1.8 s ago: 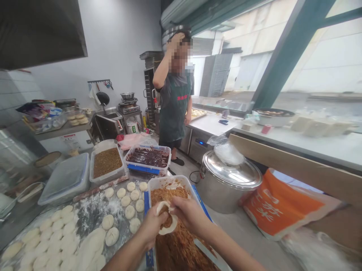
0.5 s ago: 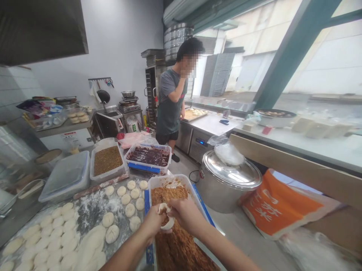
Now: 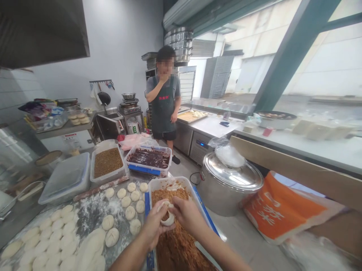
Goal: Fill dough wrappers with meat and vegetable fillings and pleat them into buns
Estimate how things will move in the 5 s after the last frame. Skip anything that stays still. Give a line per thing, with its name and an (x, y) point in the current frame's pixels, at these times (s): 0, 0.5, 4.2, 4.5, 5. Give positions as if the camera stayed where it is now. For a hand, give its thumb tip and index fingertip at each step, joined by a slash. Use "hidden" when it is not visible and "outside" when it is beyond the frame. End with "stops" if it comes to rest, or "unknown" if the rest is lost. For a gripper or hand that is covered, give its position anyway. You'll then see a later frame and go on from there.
pleated filled bun: (166, 215) (168, 221) (162, 224) (162, 221) (160, 223)
left hand: (166, 206)/(169, 202) (171, 215)/(173, 209) (153, 205)/(167, 217) (152, 204)/(169, 216) (150, 205)/(166, 215)
right hand: (173, 208)/(175, 211) (174, 214)/(171, 209) (170, 220)/(169, 220) (171, 218)/(171, 219) (168, 215)/(167, 215)

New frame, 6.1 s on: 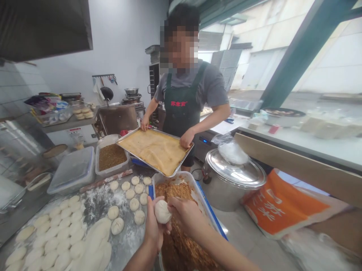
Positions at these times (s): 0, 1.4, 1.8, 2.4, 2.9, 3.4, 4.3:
pleated filled bun: (162, 212) (165, 217) (165, 216) (166, 220) (161, 225) (152, 222) (149, 213)
left hand: (152, 198)/(168, 204) (158, 195)/(171, 210) (158, 195)/(174, 211) (159, 199)/(171, 211) (153, 203)/(167, 219) (140, 205)/(157, 215) (141, 197)/(153, 207)
right hand: (172, 207)/(172, 212) (172, 208)/(173, 213) (172, 208)/(173, 213) (171, 210)/(173, 214) (168, 214)/(168, 218) (158, 214)/(157, 218) (153, 214)/(151, 210)

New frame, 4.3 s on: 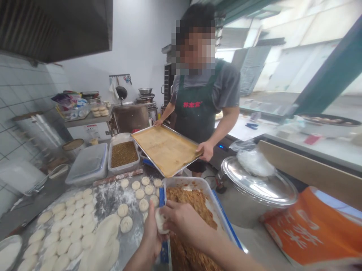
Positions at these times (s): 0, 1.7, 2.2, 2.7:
pleated filled bun: (161, 220) (147, 167) stops
round dough wrapper: hidden (108, 217) (111, 228) (127, 258)
left hand: (154, 201)/(166, 214) (109, 215)/(104, 213) (118, 231)/(113, 226) (118, 256)/(125, 247)
right hand: (167, 222)/(165, 218) (151, 182)/(148, 174) unknown

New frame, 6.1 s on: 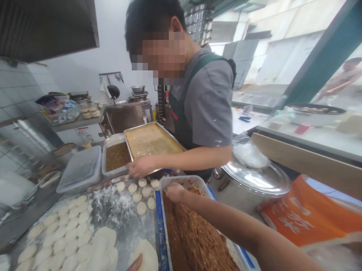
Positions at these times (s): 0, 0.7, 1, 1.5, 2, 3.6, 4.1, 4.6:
round dough wrapper: hidden (139, 245) (146, 228) (169, 225) (154, 232) (148, 245) (143, 255) (143, 260)
flat metal filling spatula: hidden hidden (179, 229) (175, 227) (200, 203) hidden hidden hidden

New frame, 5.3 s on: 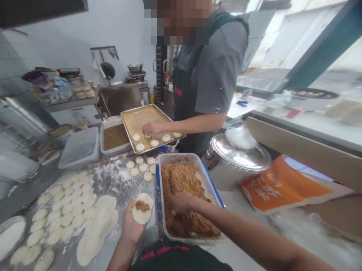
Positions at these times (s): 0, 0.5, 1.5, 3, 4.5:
round dough wrapper: (143, 209) (172, 194) (161, 187) (165, 189) (182, 206)
flat metal filling spatula: hidden (181, 191) (176, 190) (183, 204) hidden
left hand: (137, 199)/(144, 195) (165, 183)/(172, 182) (155, 180)/(161, 177) (157, 182)/(163, 178) (181, 195)/(182, 191)
right hand: (177, 210)/(178, 209) (194, 202)/(181, 191) (190, 196)/(188, 205) (195, 213)/(195, 220) (212, 207)/(210, 208)

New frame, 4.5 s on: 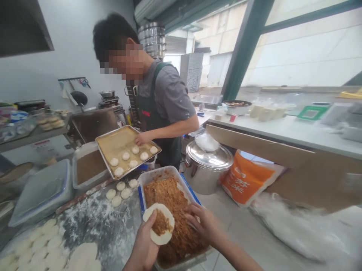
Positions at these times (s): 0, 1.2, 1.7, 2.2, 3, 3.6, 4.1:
round dough wrapper: (160, 224) (160, 230) (158, 224) (156, 219) (156, 212) (152, 208) (156, 214)
left hand: (157, 211)/(159, 206) (162, 221)/(164, 214) (162, 214)/(165, 207) (158, 209)/(161, 204) (161, 213)/(162, 204) (155, 204)/(154, 197) (160, 208)/(161, 204)
right hand: (186, 214)/(186, 216) (162, 214)/(160, 211) (164, 211)/(162, 214) (162, 209)/(162, 209) (162, 209)/(158, 205) (160, 203)/(160, 204) (163, 213)/(159, 208)

